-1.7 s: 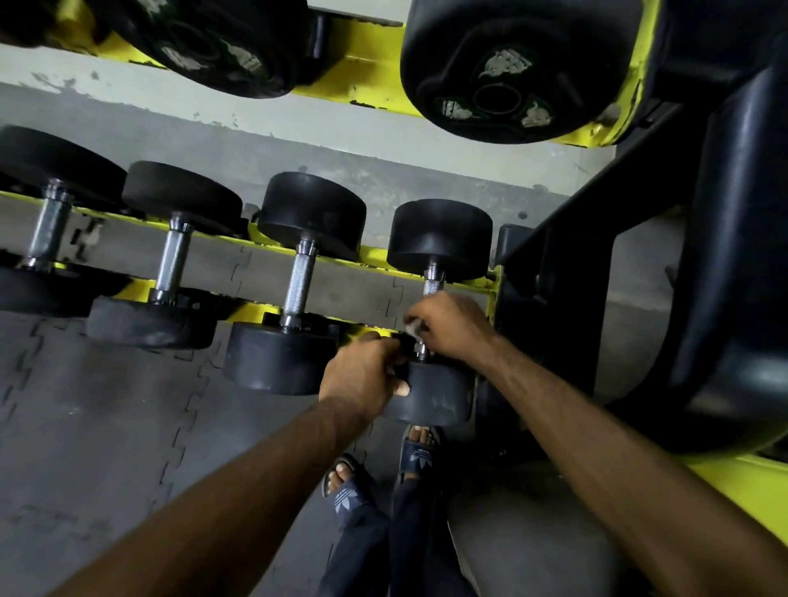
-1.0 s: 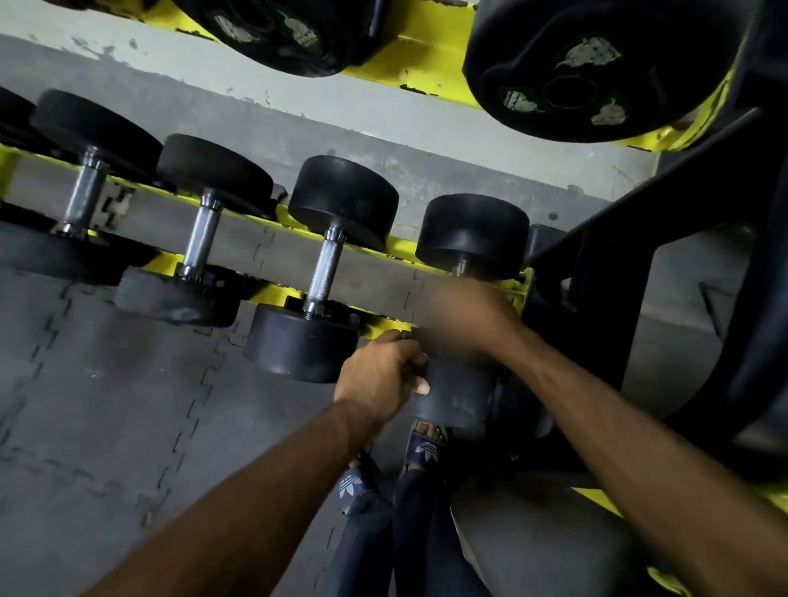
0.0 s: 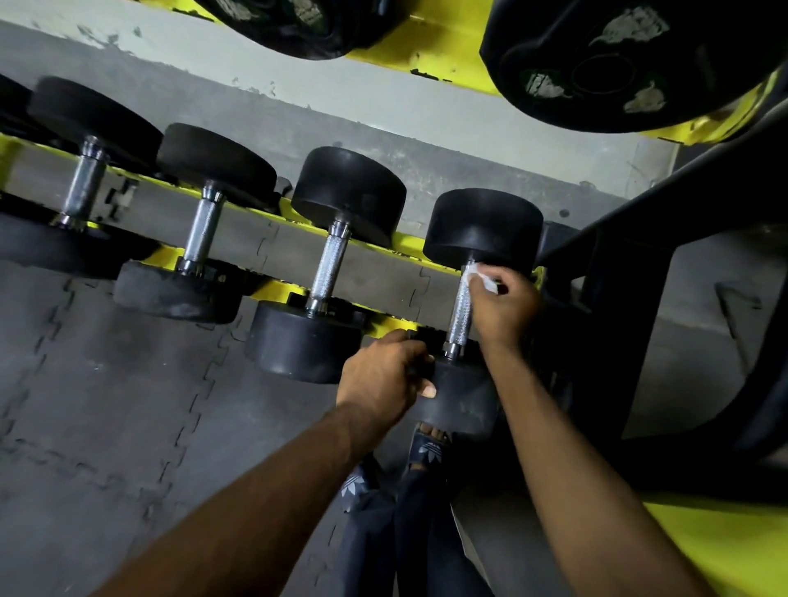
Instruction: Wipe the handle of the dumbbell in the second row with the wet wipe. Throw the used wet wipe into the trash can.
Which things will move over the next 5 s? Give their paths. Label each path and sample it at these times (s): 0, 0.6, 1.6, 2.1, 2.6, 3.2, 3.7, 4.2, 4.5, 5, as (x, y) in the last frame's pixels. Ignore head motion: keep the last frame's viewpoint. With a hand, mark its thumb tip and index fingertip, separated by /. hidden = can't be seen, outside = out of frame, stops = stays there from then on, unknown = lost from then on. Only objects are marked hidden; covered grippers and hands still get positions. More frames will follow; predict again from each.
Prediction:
white wet wipe: (486, 282) (462, 319) (466, 306) (446, 337) (343, 459) hidden outside outside outside outside
left hand: (429, 376)/(429, 356) (426, 376)/(429, 355) (428, 379)/(426, 357) (427, 391)/(417, 369) (242, 515)/(228, 494) unknown
right hand: (476, 276)/(477, 270) (453, 322)/(452, 317) (462, 303)/(454, 296) (445, 334)/(439, 331) (333, 459)/(342, 440) outside outside outside outside outside

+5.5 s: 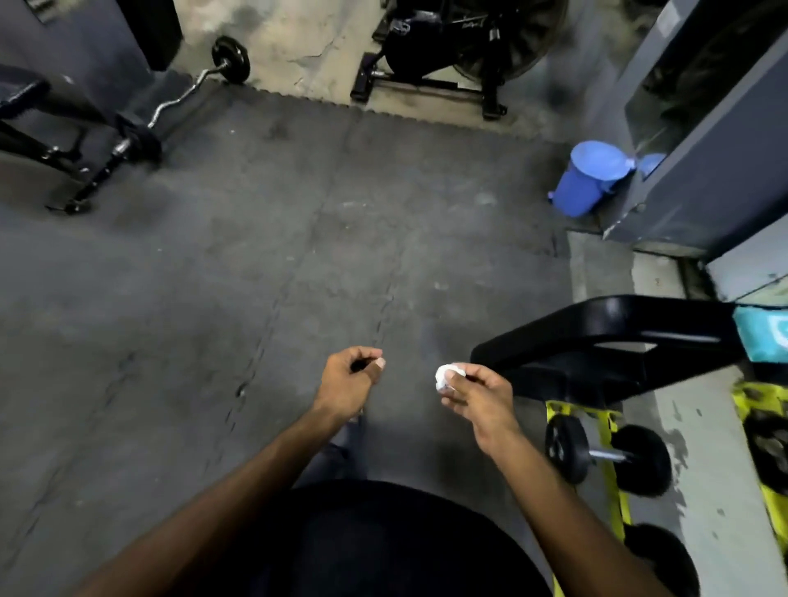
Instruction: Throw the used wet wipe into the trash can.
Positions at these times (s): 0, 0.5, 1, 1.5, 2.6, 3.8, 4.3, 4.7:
white wet wipe: (448, 377) (461, 189) (498, 87) (538, 39) (639, 19) (647, 36) (645, 54) hidden
left hand: (378, 364)/(380, 359) (414, 172)/(416, 168) (462, 68)/(464, 67) (506, 19)/(509, 18) (622, 6)/(625, 5) (641, 16)/(646, 13) stops
right hand: (447, 377)/(450, 372) (460, 180)/(462, 178) (500, 76)/(502, 73) (539, 27)/(541, 28) (641, 14)/(641, 13) (649, 33)/(647, 33) (648, 54)/(646, 64) (649, 43)/(650, 43)

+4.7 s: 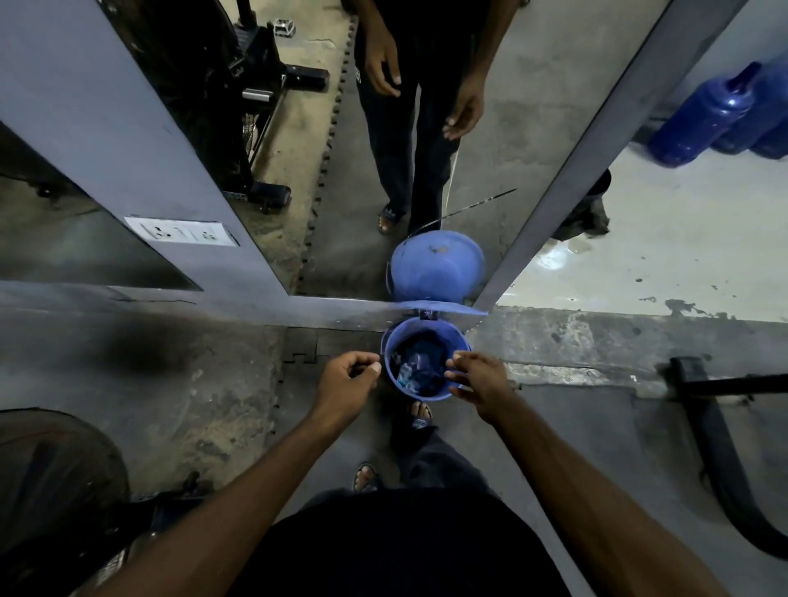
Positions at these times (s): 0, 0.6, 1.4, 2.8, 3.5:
left hand: (375, 367)/(379, 361) (416, 384)/(418, 379) (709, 379)/(723, 380) outside outside
right hand: (455, 359)/(453, 357) (490, 377)/(490, 376) outside/(777, 415) outside outside

